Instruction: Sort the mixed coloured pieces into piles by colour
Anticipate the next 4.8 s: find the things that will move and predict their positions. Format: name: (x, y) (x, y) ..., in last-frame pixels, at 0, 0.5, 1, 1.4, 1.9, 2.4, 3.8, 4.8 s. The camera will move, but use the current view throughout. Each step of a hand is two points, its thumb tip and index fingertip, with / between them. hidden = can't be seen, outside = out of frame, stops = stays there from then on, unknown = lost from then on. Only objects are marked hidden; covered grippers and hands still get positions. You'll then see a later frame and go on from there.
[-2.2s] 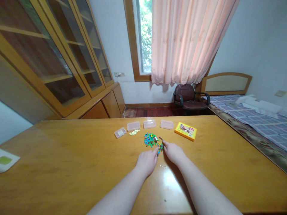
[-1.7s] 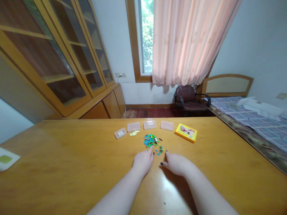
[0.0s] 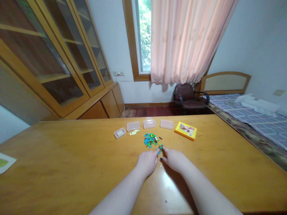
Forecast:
left hand: (157, 157)/(160, 151) (152, 159)/(156, 151) (153, 159)/(158, 151) (152, 159)/(157, 151) (151, 161)/(154, 153) (157, 156)/(158, 150) (156, 162)/(157, 150) (152, 156)/(155, 150)
right hand: (164, 158)/(162, 148) (164, 156)/(168, 159) (164, 163)/(160, 159) (162, 164)/(159, 157) (161, 158)/(160, 148) (163, 150)/(162, 145) (167, 161)/(168, 157) (161, 163)/(160, 153)

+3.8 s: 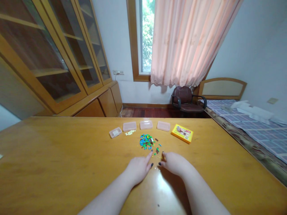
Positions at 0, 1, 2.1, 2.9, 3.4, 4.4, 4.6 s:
left hand: (151, 164)/(152, 152) (147, 158)/(151, 151) (145, 153)/(147, 145) (142, 155)/(139, 146) (145, 156)/(148, 152) (145, 160)/(147, 156) (147, 161)/(150, 158)
right hand: (162, 163)/(163, 159) (155, 165)/(155, 155) (155, 156)/(154, 149) (154, 151)/(153, 144) (158, 150)/(155, 145) (157, 156)/(153, 152) (157, 157)/(154, 156)

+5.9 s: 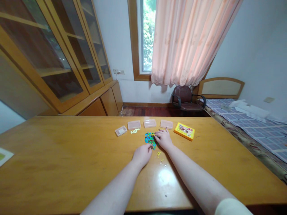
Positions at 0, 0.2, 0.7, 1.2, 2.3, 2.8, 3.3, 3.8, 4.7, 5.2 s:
bunch of small yellow pieces: (159, 154) (159, 154) (159, 154) hidden hidden (121, 143) (123, 140) (122, 139) (121, 136) (118, 137)
left hand: (150, 149)/(154, 147) (150, 149)/(153, 147) (151, 150)/(154, 146) (169, 170)/(168, 153) (127, 149)/(123, 139) (128, 158)/(120, 147) (132, 158)/(124, 149) (130, 140)/(125, 132) (130, 144)/(127, 135) (134, 155)/(135, 142)
right hand: (154, 136)/(153, 136) (158, 135)/(156, 136) (161, 147)/(161, 147) (170, 146)/(167, 146) (170, 146)/(168, 148) (170, 146)/(168, 148) (170, 146)/(168, 149) (170, 146)/(168, 149) (169, 146)/(168, 149) (170, 144)/(167, 145)

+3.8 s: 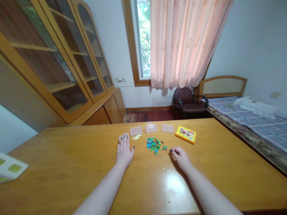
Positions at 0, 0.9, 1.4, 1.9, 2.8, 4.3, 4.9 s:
left hand: (133, 147)/(128, 138) (133, 150)/(130, 142) (138, 161)/(138, 148) (147, 140)/(146, 133) (150, 143)/(155, 138) (150, 139)/(152, 135) (148, 139)/(151, 136)
right hand: (172, 150)/(170, 153) (171, 150)/(170, 153) (171, 148)/(169, 149) (163, 135)/(161, 137) (159, 140)/(156, 140) (158, 138)/(159, 144) (160, 136)/(158, 137)

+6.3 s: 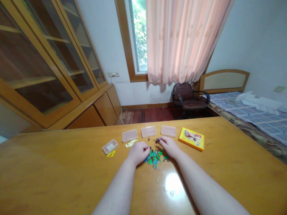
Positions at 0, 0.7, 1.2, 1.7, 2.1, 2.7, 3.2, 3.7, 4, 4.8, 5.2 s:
pile of mixed blue and green pieces: (154, 158) (154, 158) (154, 158) (154, 158) (154, 158) (154, 158) (154, 158) (154, 158) (154, 158) (149, 158) (146, 159)
left hand: (150, 149)/(148, 155) (150, 148)/(150, 152) (148, 145)/(150, 142) (150, 147)/(153, 143) (152, 151)/(157, 146) (154, 153)/(158, 152) (151, 146)/(150, 152) (156, 155)/(159, 155) (150, 146)/(153, 144) (140, 137)/(144, 141) (140, 137)/(144, 141)
right hand: (159, 140)/(156, 143) (159, 139)/(157, 144) (160, 138)/(159, 144) (158, 139)/(157, 143) (161, 138)/(161, 145) (158, 140)/(157, 144) (157, 145)/(157, 151) (159, 139)/(156, 142) (158, 140)/(157, 146) (152, 150)/(150, 152) (152, 159)/(146, 154)

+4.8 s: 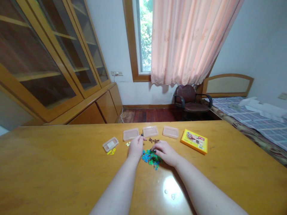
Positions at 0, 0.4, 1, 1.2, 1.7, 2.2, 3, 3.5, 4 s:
left hand: (142, 137)/(145, 141) (142, 137)/(145, 141) (143, 136)/(146, 141) (143, 136)/(146, 141) (143, 137)/(146, 141) (145, 140)/(146, 142) (142, 139)/(144, 144) (139, 168)/(141, 158) (138, 168)/(140, 159)
right hand: (154, 150)/(152, 152) (153, 159)/(147, 154) (151, 158)/(146, 153) (151, 164)/(143, 157) (151, 159)/(145, 154) (153, 151)/(150, 149) (153, 153)/(149, 148) (154, 149)/(150, 145) (154, 149)/(150, 146)

